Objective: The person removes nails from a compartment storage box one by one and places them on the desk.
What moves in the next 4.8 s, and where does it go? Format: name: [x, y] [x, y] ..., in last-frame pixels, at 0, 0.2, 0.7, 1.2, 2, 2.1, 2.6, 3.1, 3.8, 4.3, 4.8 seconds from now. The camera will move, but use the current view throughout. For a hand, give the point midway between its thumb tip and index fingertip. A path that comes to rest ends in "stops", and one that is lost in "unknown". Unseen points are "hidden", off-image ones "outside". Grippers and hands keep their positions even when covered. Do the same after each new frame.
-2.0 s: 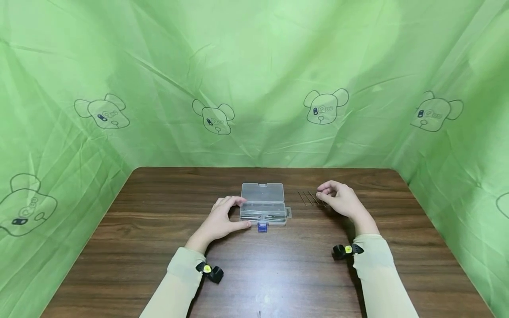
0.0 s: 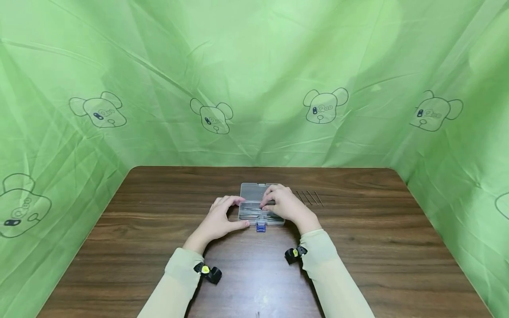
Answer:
thin metal nail: hidden hidden hidden [257, 210] [260, 204] [261, 202] [268, 187] [289, 183] [316, 182] [324, 192] [325, 196]
right hand: [260, 211] [260, 211] [261, 211] [262, 212] [266, 205] [266, 203] [272, 194] [291, 186] [319, 186] [327, 193] [328, 197]

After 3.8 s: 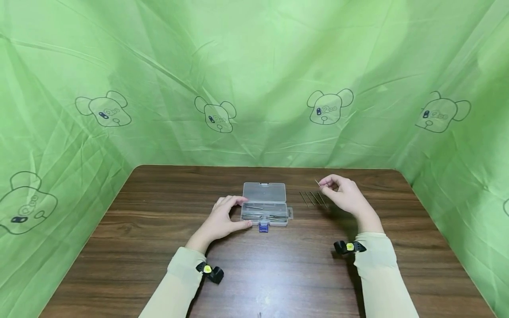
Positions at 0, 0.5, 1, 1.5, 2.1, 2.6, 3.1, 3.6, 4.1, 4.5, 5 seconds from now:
thin metal nail: [318, 184] [327, 194] [328, 198] stops
right hand: [322, 187] [330, 195] [331, 199] [330, 199] [330, 197] [319, 189] [285, 194] [262, 203] [255, 209] stops

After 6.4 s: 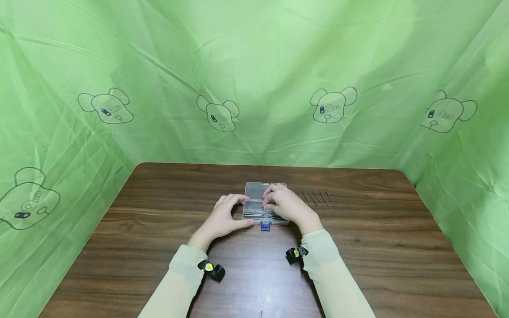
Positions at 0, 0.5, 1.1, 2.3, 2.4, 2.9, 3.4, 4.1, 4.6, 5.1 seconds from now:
thin metal nail: [259, 207] [263, 199] [278, 185] [338, 190] [338, 193] [337, 198] stops
right hand: [263, 209] [267, 203] [283, 190] [340, 193] [340, 195] [340, 199] [339, 199] [339, 196] [327, 189] [302, 194]

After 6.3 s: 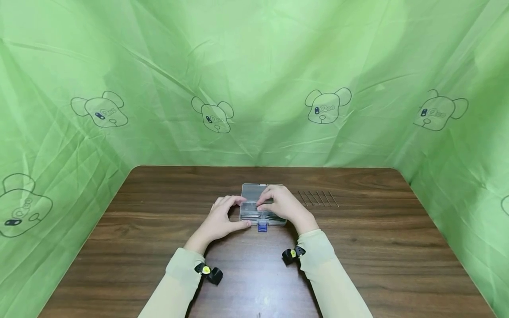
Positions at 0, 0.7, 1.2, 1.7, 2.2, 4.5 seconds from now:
thin metal nail: hidden hidden hidden hidden [256, 210] [295, 183]
right hand: [255, 209] [256, 210] [256, 212] [258, 210] [260, 212] [298, 186]

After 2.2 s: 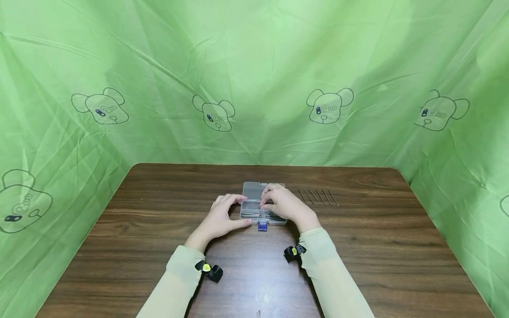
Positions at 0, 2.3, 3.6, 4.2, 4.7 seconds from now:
thin metal nail: [257, 208] [296, 182] [339, 196] stops
right hand: [260, 210] [298, 185] [340, 196] stops

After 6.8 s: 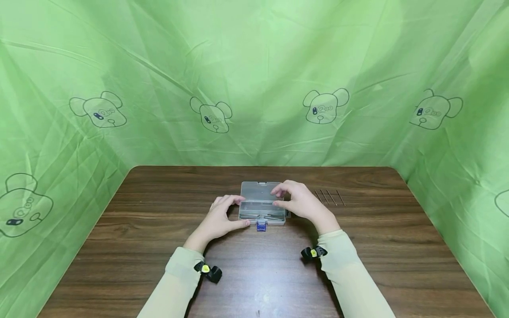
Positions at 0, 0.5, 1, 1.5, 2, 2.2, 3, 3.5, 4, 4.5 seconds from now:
right hand: [271, 200] [271, 207] [271, 210] [270, 211] [269, 211] [268, 210] [252, 216] [250, 220] stops

